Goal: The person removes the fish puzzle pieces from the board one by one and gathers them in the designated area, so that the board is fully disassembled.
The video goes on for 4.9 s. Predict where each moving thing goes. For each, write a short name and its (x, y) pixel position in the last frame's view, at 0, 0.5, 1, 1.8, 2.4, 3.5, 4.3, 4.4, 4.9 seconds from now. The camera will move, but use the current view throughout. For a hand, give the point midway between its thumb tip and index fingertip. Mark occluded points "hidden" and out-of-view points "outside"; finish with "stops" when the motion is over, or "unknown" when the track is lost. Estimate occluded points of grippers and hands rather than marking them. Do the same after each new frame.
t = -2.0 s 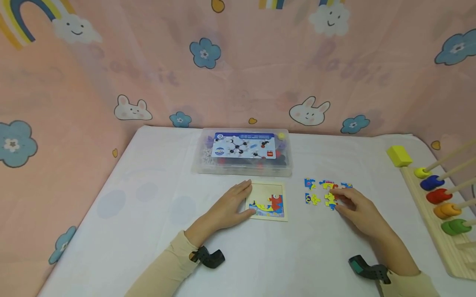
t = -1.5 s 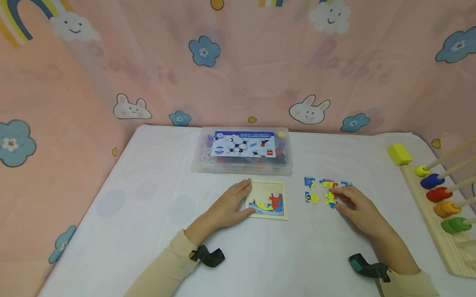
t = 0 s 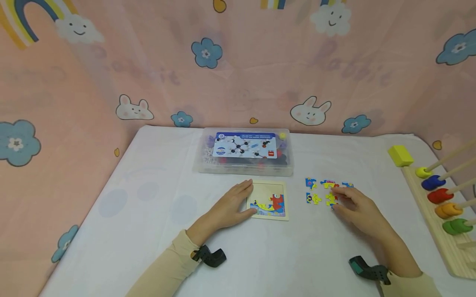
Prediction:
red puzzle piece: (277, 200) (277, 200) (277, 200) (277, 200) (276, 201) (290, 196) (346, 202) (349, 201) (350, 203)
right hand: (337, 197) (315, 199) (289, 198) (281, 201) (282, 200) (296, 195) (351, 200) (354, 201) (356, 203)

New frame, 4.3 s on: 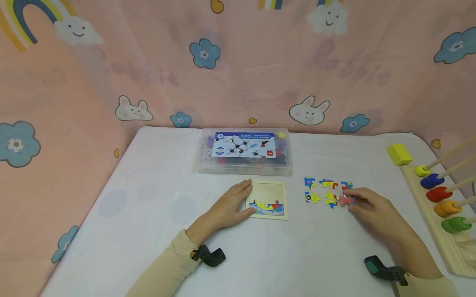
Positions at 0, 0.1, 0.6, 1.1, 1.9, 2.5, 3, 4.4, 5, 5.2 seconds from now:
light blue and yellow corner puzzle piece: (254, 206) (254, 206) (254, 206) (254, 206) (254, 206) (254, 206) (254, 206) (255, 207) (260, 205) (267, 205)
right hand: (350, 199) (353, 200) (355, 202) (354, 202) (342, 199) (296, 202) (264, 204) (261, 205) (265, 203) (274, 203)

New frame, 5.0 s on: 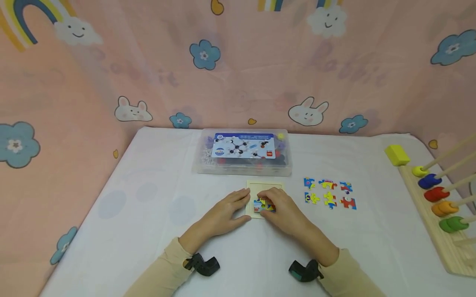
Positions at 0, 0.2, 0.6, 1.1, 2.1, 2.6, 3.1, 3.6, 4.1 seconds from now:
light blue and yellow corner puzzle piece: (260, 205) (267, 206) (297, 209) (311, 214) stops
right hand: (265, 203) (273, 203) (302, 207) (317, 213) (317, 211) (306, 211) (281, 206) (270, 209) (271, 210)

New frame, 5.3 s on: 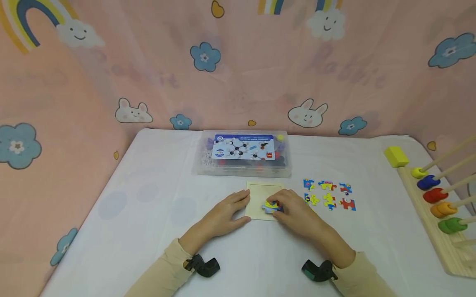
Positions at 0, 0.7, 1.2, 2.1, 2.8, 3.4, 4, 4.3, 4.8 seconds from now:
yellow and blue edge puzzle piece: (271, 207) (316, 211) (332, 219) stops
right hand: (276, 206) (320, 211) (336, 219) (335, 216) (303, 210) (282, 206) stops

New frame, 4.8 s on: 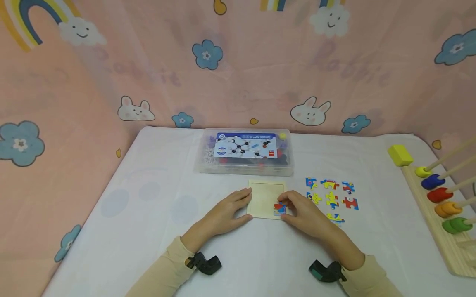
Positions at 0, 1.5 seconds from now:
red and blue corner puzzle piece: (280, 209) (340, 214)
right hand: (285, 208) (342, 214)

